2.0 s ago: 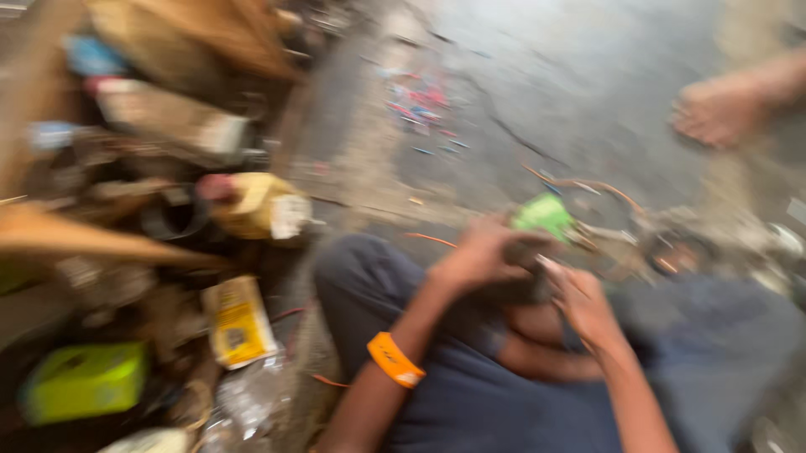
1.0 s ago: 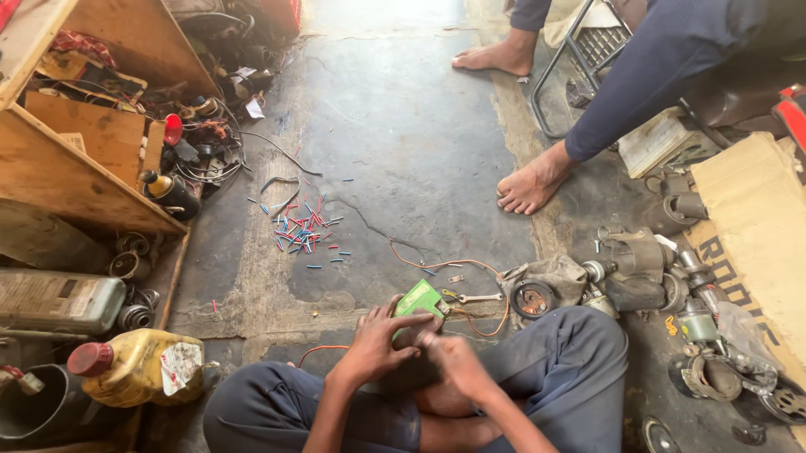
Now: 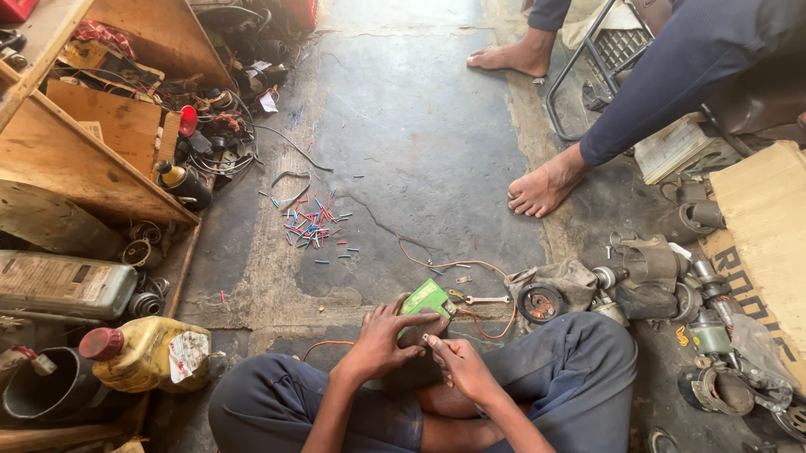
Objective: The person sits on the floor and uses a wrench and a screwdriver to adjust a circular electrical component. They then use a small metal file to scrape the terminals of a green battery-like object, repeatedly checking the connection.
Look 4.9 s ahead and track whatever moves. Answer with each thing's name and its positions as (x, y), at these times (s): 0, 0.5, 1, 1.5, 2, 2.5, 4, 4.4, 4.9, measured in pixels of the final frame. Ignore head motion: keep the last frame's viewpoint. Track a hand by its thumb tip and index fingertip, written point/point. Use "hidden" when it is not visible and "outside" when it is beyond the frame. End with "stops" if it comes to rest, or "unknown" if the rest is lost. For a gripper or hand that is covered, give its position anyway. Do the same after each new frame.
small flat metal contact strip: (427, 337) (426, 335) (438, 336) (450, 336) (454, 335) (452, 342) (441, 355) (470, 340) (441, 360)
brown sandpaper piece: (419, 330) (420, 329) (427, 335) (431, 336) (428, 336) (425, 346) (432, 345) (438, 347) (429, 346)
left hand: (422, 356)/(434, 316) (421, 355)/(435, 315) (433, 355)/(442, 320) (434, 363)/(447, 327) (426, 363)/(442, 323) (424, 372)/(443, 326) (432, 370)/(448, 327) (431, 374)/(448, 329) (426, 379)/(446, 328)
right hand: (432, 337)/(441, 362) (434, 335)/(444, 360) (451, 346)/(458, 370) (454, 344)/(465, 375) (450, 350)/(459, 375) (455, 351)/(456, 374) (452, 348)/(439, 354) (464, 352)/(462, 370) (452, 358)/(464, 385)

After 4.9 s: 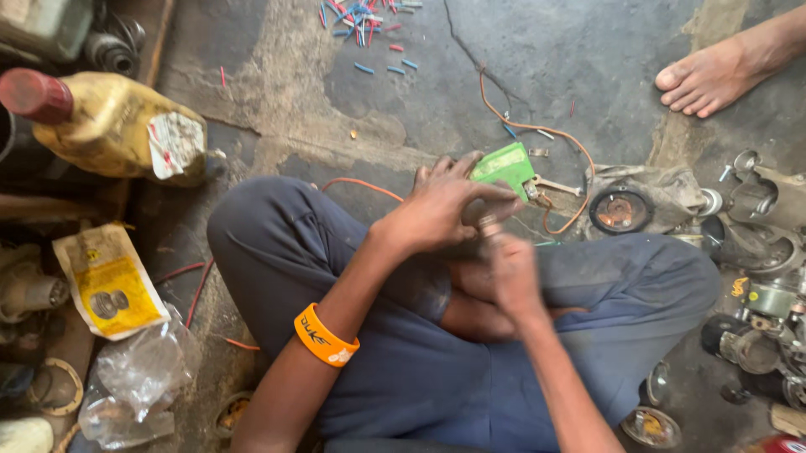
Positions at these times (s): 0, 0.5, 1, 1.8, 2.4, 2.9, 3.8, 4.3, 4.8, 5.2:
small flat metal contact strip: (486, 223) (484, 226) (507, 214) (490, 228) (550, 258) (641, 304) (510, 212) (508, 200) stops
brown sandpaper piece: (486, 208) (487, 206) (492, 206) (491, 213) (504, 206) (503, 207) (496, 199) (497, 206) (511, 194) (511, 194)
left hand: (471, 241)/(514, 193) (472, 243)/(513, 197) (472, 242)/(513, 198) (471, 246)/(516, 198) (469, 243)/(520, 188) (470, 242)/(519, 190) (485, 227)/(507, 177) (482, 232)/(493, 177) (346, 199)/(311, 149) (324, 210)/(286, 173)
right hand: (502, 225)/(504, 255) (506, 223)/(511, 257) (499, 228)/(497, 261) (497, 231)/(499, 256) (568, 253)/(560, 304) (643, 290)/(623, 351) (519, 223)/(513, 224) (579, 221)/(589, 217) (651, 276)/(702, 257) (657, 231)/(675, 237)

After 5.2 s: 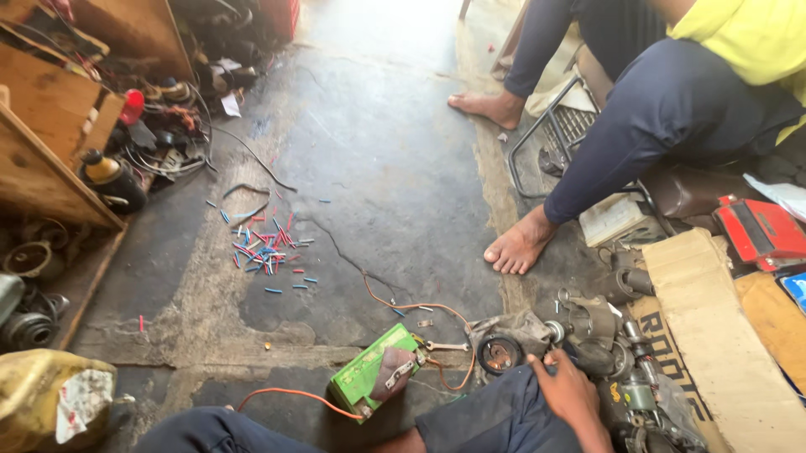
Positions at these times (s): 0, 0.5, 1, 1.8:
small flat metal contact strip: (399, 374) (399, 374) (399, 374) (386, 385)
left hand: (233, 428)/(189, 400) (216, 425)/(175, 392) outside/(314, 447) (384, 398)/(390, 349)
right hand: (536, 358)/(552, 358) (543, 403)/(568, 372) (573, 448)/(570, 421) (391, 394)/(382, 372)

